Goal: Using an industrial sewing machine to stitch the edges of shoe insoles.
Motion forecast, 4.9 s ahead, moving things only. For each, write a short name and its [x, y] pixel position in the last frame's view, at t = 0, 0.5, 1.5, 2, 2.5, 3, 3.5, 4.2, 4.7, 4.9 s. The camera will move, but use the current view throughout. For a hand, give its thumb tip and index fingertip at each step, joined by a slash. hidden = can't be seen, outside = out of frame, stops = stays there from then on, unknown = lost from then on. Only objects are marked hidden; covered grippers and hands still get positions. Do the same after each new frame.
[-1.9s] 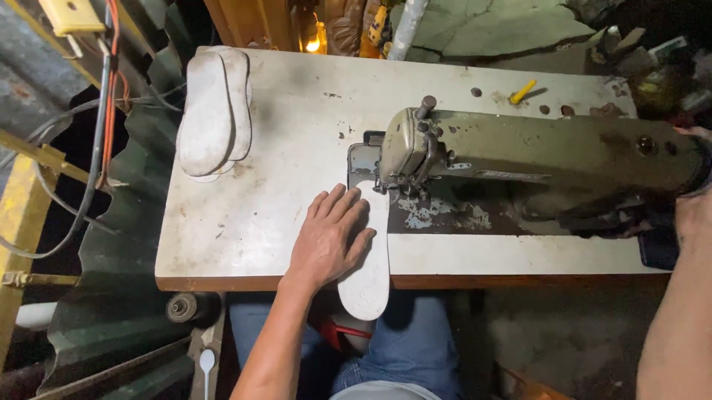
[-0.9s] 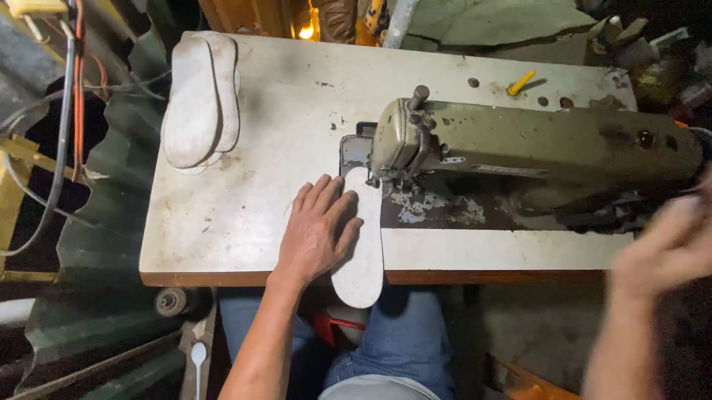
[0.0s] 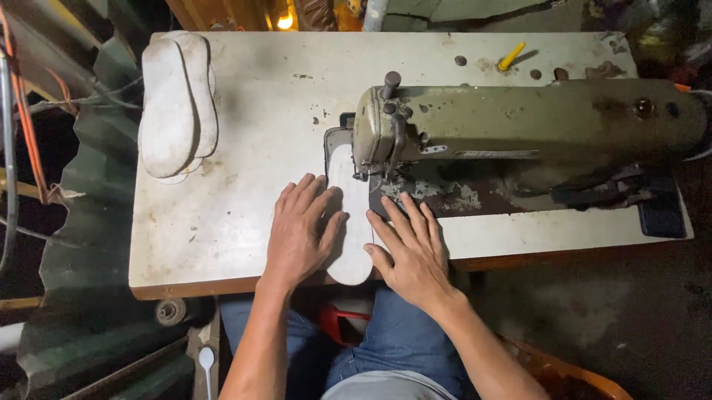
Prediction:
white shoe insole: [350, 213] [354, 202] [356, 183] [359, 172] [356, 165] [355, 155] [342, 147] [313, 142] [310, 162] [316, 167]
left hand: [343, 214]/[336, 191] [347, 214]/[340, 191] [350, 216]/[342, 192] [351, 249]/[344, 210] [350, 238]/[341, 204] [354, 222]/[343, 193] [341, 209]/[330, 182] [311, 175]/[308, 160] [318, 198]/[309, 174] [321, 206]/[314, 179]
right hand: [365, 247]/[367, 215] [371, 241]/[376, 220] [378, 238]/[378, 212] [377, 239]/[380, 207] [378, 238]/[380, 205] [377, 236]/[380, 203] [374, 224]/[377, 194] [372, 224]/[378, 188] stops

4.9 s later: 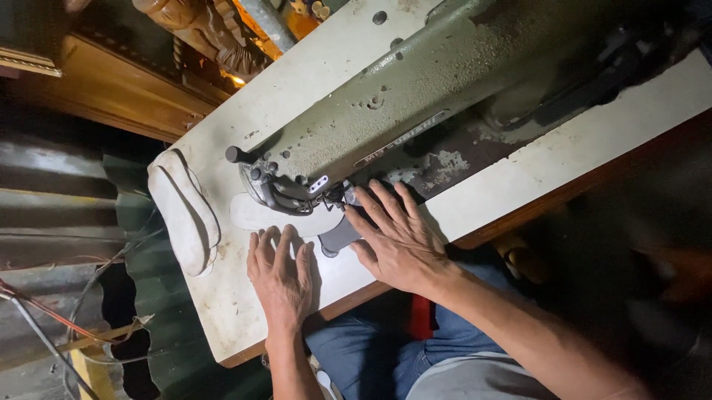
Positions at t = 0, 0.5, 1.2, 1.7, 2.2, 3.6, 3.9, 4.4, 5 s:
white shoe insole: [285, 217] [286, 219] [284, 226] [292, 236] [312, 257] [328, 257] [328, 251] [330, 245] [329, 235]
left hand: [306, 248]/[289, 227] [282, 219]/[262, 199] [289, 237]/[267, 222] [297, 260]/[272, 243] [328, 302]/[298, 284] [346, 325]/[327, 311] [346, 322]/[334, 310] [347, 314]/[339, 304] [347, 303]/[342, 293]

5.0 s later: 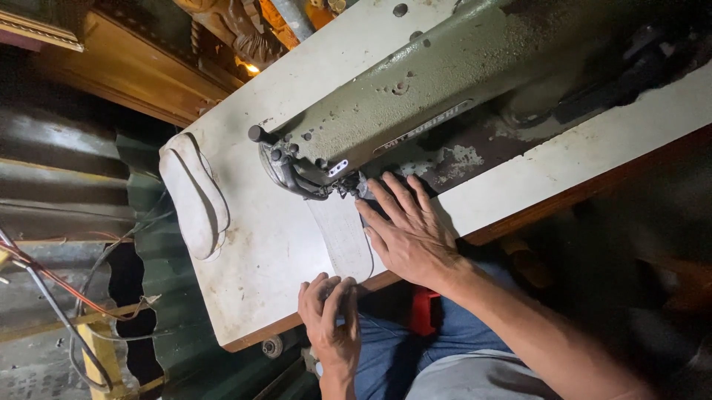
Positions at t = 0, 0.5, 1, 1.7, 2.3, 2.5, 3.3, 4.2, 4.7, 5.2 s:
white shoe insole: [339, 223] [338, 216] [335, 205] [333, 194] [330, 184] [329, 180] [316, 164] [301, 173] [298, 180] [316, 224]
left hand: [354, 292]/[349, 282] [358, 281]/[351, 271] [355, 270]/[348, 258] [354, 257]/[347, 244] [345, 245]/[341, 233] [343, 241]/[338, 228] [336, 225]/[333, 215] [347, 215]/[330, 209] [303, 197]/[297, 180] [325, 248]/[311, 234]

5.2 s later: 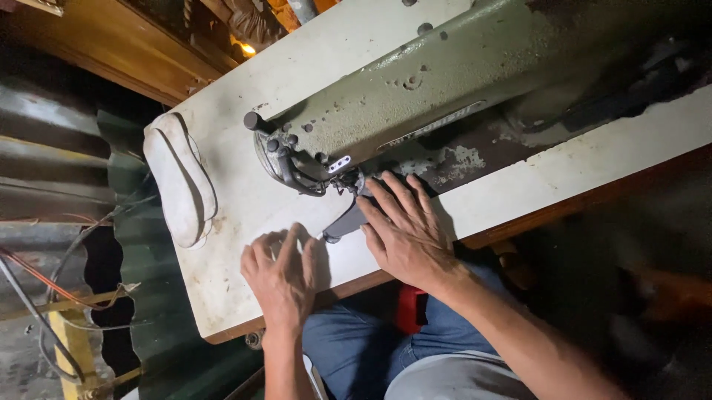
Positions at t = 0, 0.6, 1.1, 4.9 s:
white shoe insole: [305, 218] [305, 228] [295, 222] [337, 235]
left hand: [313, 243]/[299, 227] [310, 268]/[284, 246] [293, 262]/[270, 242] [362, 275]/[339, 260]

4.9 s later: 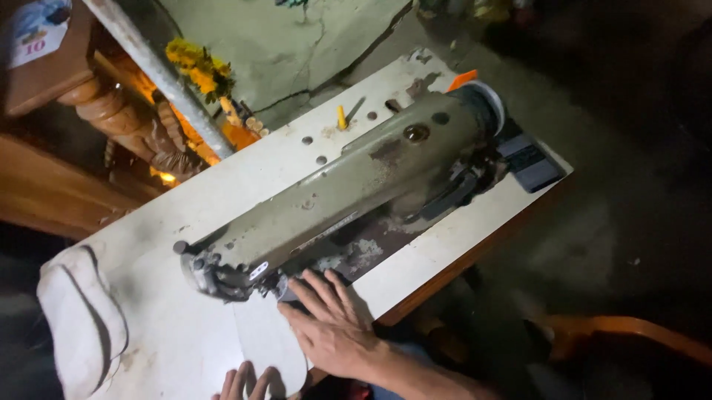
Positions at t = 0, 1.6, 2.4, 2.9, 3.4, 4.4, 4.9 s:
white shoe insole: [268, 342] [257, 318] [250, 320] hidden hidden [242, 266] [232, 271]
left hand: [299, 380]/[273, 369] [290, 368]/[267, 347] [280, 344]/[265, 334] unknown
right hand: [296, 329]/[280, 301] [297, 324]/[280, 303] [296, 330]/[282, 303] [293, 332]/[285, 300] [302, 349]/[287, 302] [295, 319]/[286, 298] [296, 319]/[286, 299]

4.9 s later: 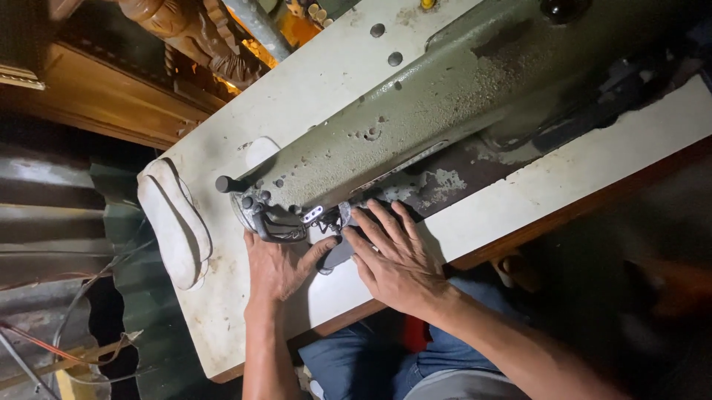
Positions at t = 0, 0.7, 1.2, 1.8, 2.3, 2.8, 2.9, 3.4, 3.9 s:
white shoe insole: [291, 194] [278, 217] [287, 251] [307, 270] [311, 269] [315, 273] [315, 274] [320, 273] [323, 264]
left hand: [336, 244]/[297, 216] [322, 265]/[289, 241] [333, 288]/[301, 258] [355, 311]/[326, 280] [339, 320]/[314, 295] [333, 330]/[311, 312] [331, 332]/[314, 316] [337, 334]/[322, 319] [343, 327]/[334, 315]
right hand: [354, 255]/[344, 233] [354, 257]/[346, 228] [354, 258]/[347, 230] [354, 259]/[345, 230] [347, 267]/[342, 228] stops

